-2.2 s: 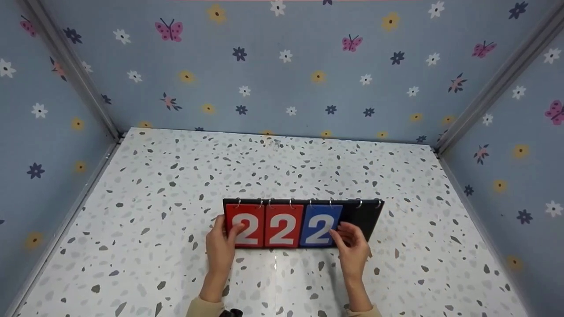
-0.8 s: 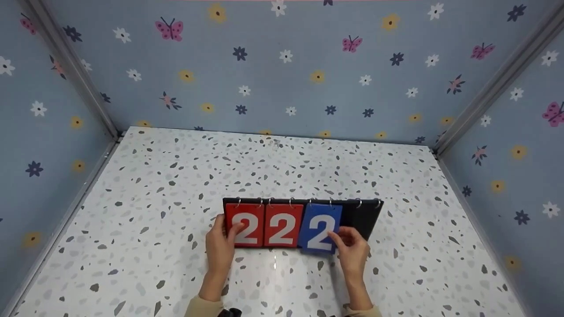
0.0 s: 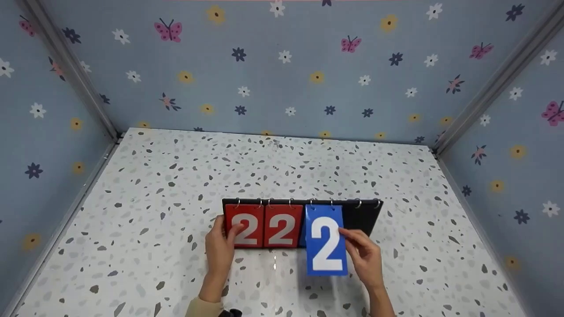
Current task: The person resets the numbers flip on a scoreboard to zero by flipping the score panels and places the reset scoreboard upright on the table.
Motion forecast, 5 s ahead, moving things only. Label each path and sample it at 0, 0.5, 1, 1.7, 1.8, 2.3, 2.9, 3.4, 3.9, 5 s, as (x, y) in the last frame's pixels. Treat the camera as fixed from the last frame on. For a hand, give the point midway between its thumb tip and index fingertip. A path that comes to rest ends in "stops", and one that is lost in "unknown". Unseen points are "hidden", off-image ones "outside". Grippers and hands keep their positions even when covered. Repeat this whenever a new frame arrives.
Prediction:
blue number card (2 on front, 3 on back): (325, 240) (338, 223) (331, 201) (323, 176) (320, 184) hidden hidden hidden hidden hidden
right hand: (337, 231) (344, 213) unknown

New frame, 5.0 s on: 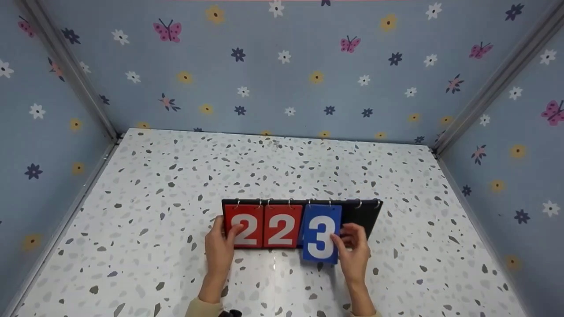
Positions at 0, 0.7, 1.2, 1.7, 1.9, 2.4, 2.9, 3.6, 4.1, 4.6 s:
blue number card (3 on front, 4 on back): (322, 234) (325, 239) (334, 230) (342, 190) (339, 182) (331, 171) (324, 177) hidden hidden hidden
right hand: (330, 226) (334, 232) (341, 222) (346, 197) (345, 187) (341, 170) (337, 175) (343, 200) (334, 214) (326, 222)

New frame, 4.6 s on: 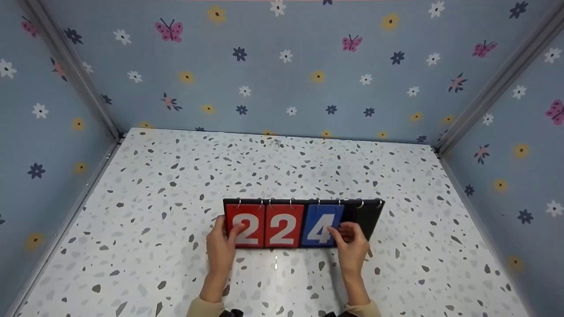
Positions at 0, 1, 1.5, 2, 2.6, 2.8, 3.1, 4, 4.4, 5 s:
blue number card (4 on front, 5 on back): (323, 226) (323, 231) (324, 236) (326, 238) (339, 215) (347, 202) (342, 180) (326, 175) hidden hidden
right hand: (328, 222) (332, 224) (330, 227) (335, 230) (344, 212) (347, 206) (346, 189) (337, 170) (347, 183) (337, 210)

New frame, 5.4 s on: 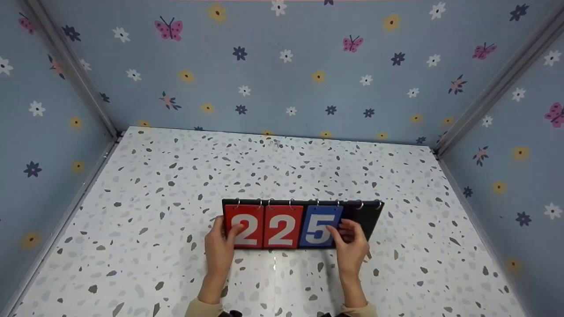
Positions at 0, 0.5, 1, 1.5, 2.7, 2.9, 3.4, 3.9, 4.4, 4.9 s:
blue number card (5 on front, 6 on back): (321, 227) (321, 227) (322, 229) (322, 235) (342, 204) (346, 198) (336, 176) (330, 175) hidden hidden

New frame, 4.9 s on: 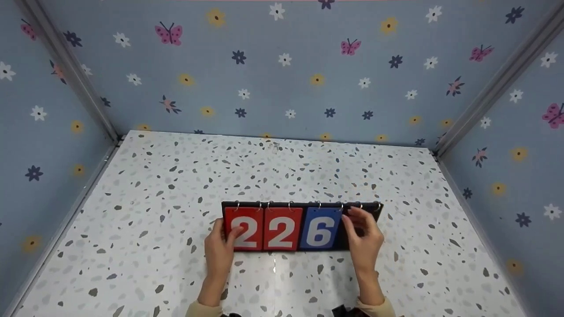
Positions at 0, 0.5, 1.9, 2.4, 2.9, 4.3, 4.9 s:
blue number card (6 on front, 7 on back): (321, 229) (321, 229) (321, 232) (322, 239) (328, 243) (339, 179) (327, 178)
right hand: (341, 209) (329, 222) (330, 226) (329, 227) (337, 229) (344, 189) (339, 176)

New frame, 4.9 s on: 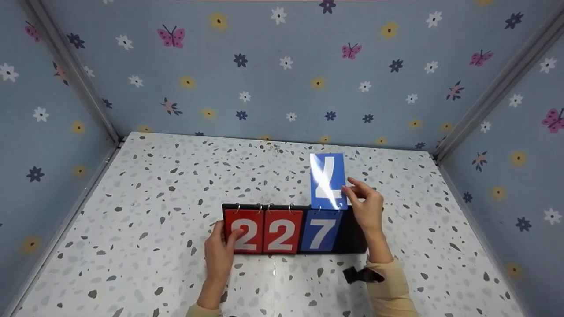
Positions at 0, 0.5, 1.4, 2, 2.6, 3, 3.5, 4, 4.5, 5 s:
blue number card (7 on front, 8 on back): (321, 232) (321, 232) (321, 232) (321, 231) (322, 236) (325, 242) (336, 240) (346, 201) (333, 178) (333, 178)
right hand: (339, 179) (338, 188) (334, 220) (326, 231) (329, 232) (332, 233) (344, 226) (346, 199) (339, 180) (338, 183)

